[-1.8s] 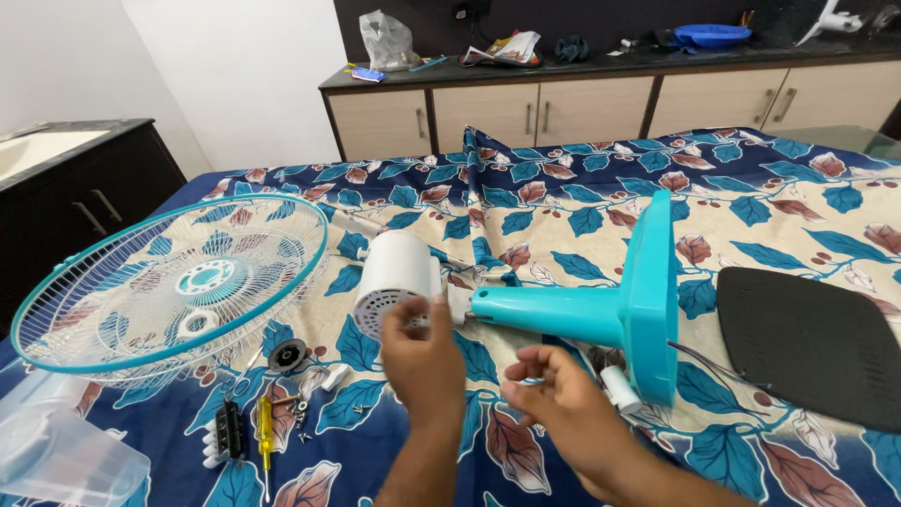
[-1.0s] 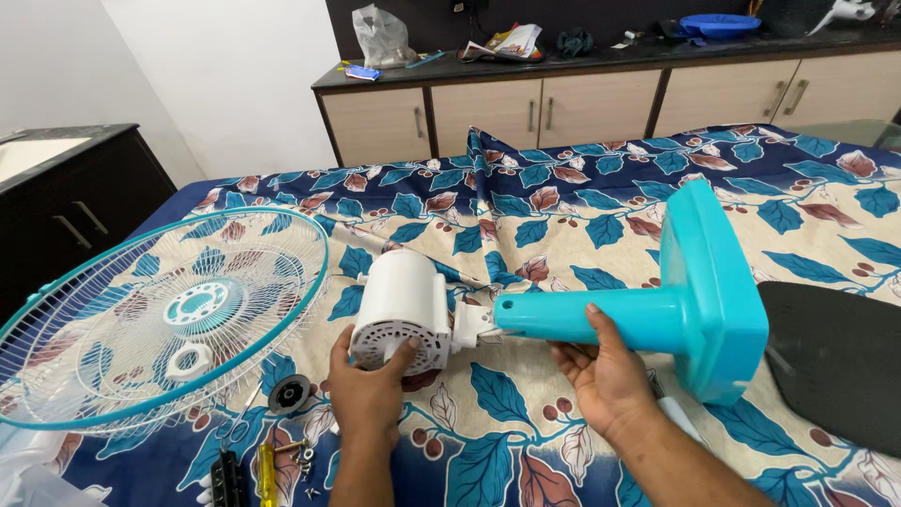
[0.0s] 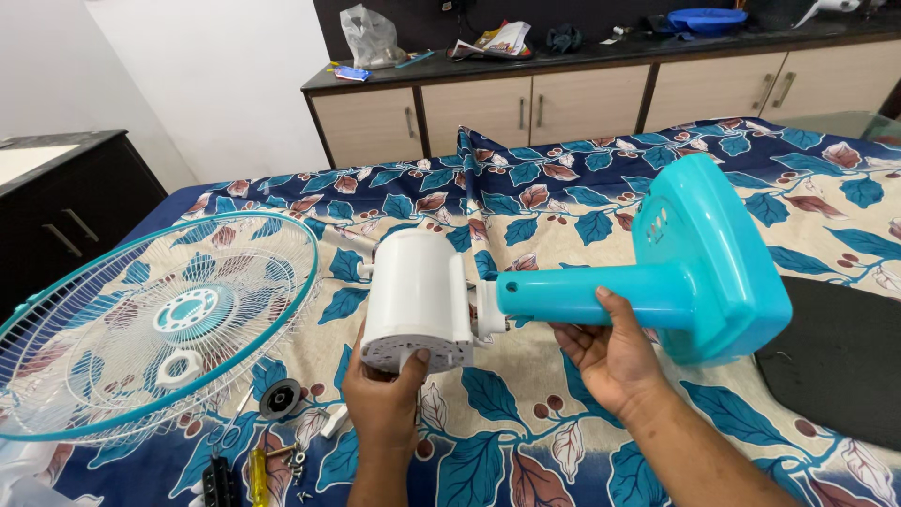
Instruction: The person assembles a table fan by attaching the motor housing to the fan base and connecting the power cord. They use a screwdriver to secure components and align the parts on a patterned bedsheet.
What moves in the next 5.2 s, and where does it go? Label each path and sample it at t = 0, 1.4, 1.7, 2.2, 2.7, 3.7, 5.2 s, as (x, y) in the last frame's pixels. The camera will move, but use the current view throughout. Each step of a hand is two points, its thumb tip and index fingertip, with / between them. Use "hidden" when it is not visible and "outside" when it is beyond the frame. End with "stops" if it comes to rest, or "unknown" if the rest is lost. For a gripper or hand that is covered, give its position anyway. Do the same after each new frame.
white fan motor housing: (417, 301) (417, 311) (424, 351) (439, 395) (434, 415) (435, 421) (433, 427)
turquoise fan base with stand: (676, 282) (670, 282) (671, 283) (673, 288) (664, 287) (701, 254) (737, 265)
left hand: (425, 349)/(389, 314) (428, 357)/(388, 319) (432, 394)/(399, 361) (453, 430)/(412, 405) (451, 441)/(369, 417) (444, 444)/(372, 416) (441, 444)/(368, 417)
right hand: (604, 292)/(579, 300) (599, 306)/(575, 308) (602, 320)/(577, 322) (605, 331)/(578, 334) (602, 312)/(588, 318) (622, 295)/(615, 290) (646, 297)/(632, 288)

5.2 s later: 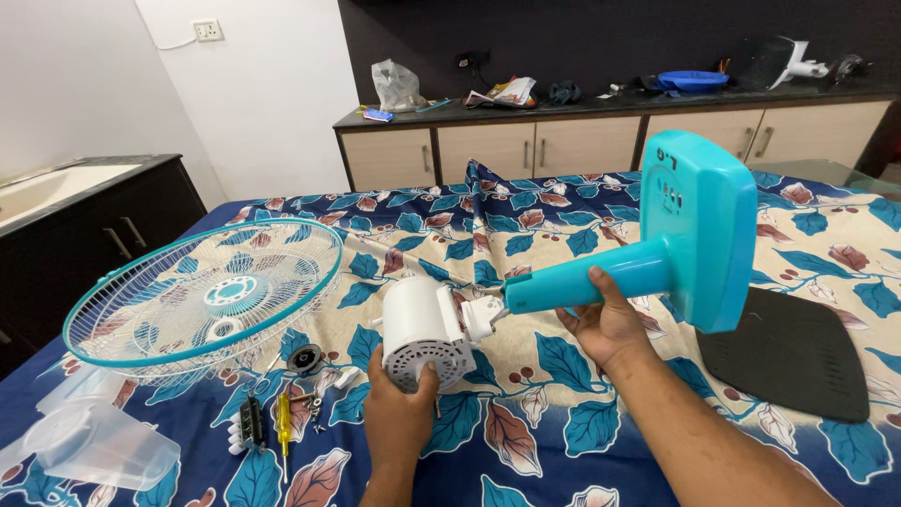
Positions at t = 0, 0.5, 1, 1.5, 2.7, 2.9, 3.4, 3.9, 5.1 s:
turquoise fan base with stand: (667, 253) (669, 255) (678, 295) (666, 290) (710, 293) (705, 288) (729, 291) (719, 300) (725, 309)
white sleeved motor cord: hidden hidden hidden hidden (523, 317) (528, 317) (541, 318) (561, 372) (539, 392)
left hand: (431, 366)/(379, 349) (428, 366)/(377, 347) (426, 368)/(379, 347) (423, 370)/(380, 347) (464, 358)/(429, 315) (547, 350)/(522, 299) (536, 331)/(530, 326) (541, 398)/(537, 397) (559, 436)/(538, 377)
right hand: (594, 272)/(590, 271) (614, 261)/(592, 269) (610, 292)/(608, 277) (605, 282)/(606, 279) (645, 278)/(638, 281) (638, 277)/(629, 280) (663, 271)/(651, 276) (651, 285)/(654, 283) (524, 421)/(512, 422)

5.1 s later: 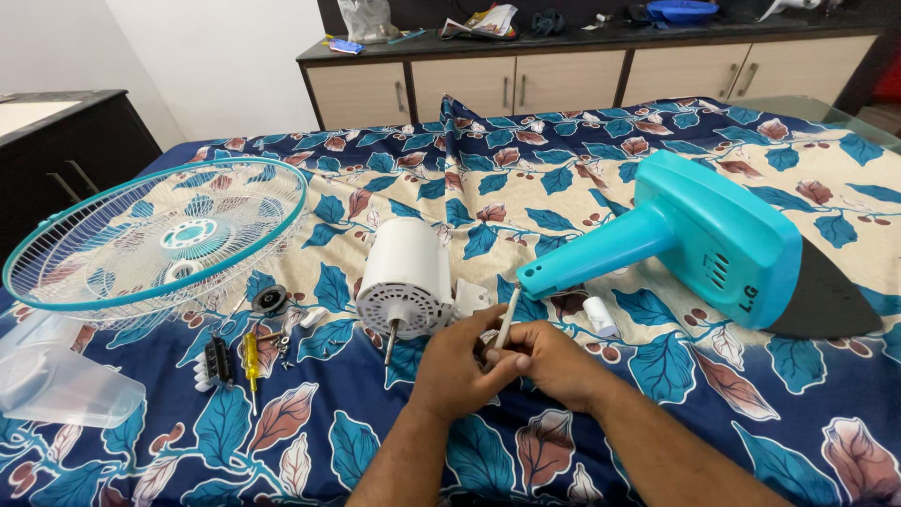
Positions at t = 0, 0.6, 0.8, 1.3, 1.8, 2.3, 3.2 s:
white sleeved motor cord: (505, 324) (520, 324) (519, 342) (514, 349) (501, 327) (505, 323) (539, 380)
left hand: (523, 363)/(505, 311) (502, 346)/(496, 350) (494, 364)/(479, 374) (535, 359)/(510, 315) (489, 331)/(492, 311) (485, 325)/(481, 334) (537, 418)/(525, 401)
right hand: (492, 353)/(482, 355) (564, 275)/(541, 289) (559, 281)/(539, 291) (524, 301)/(511, 311) (513, 319)/(515, 313) (520, 300)/(519, 310) (598, 329)/(584, 311)

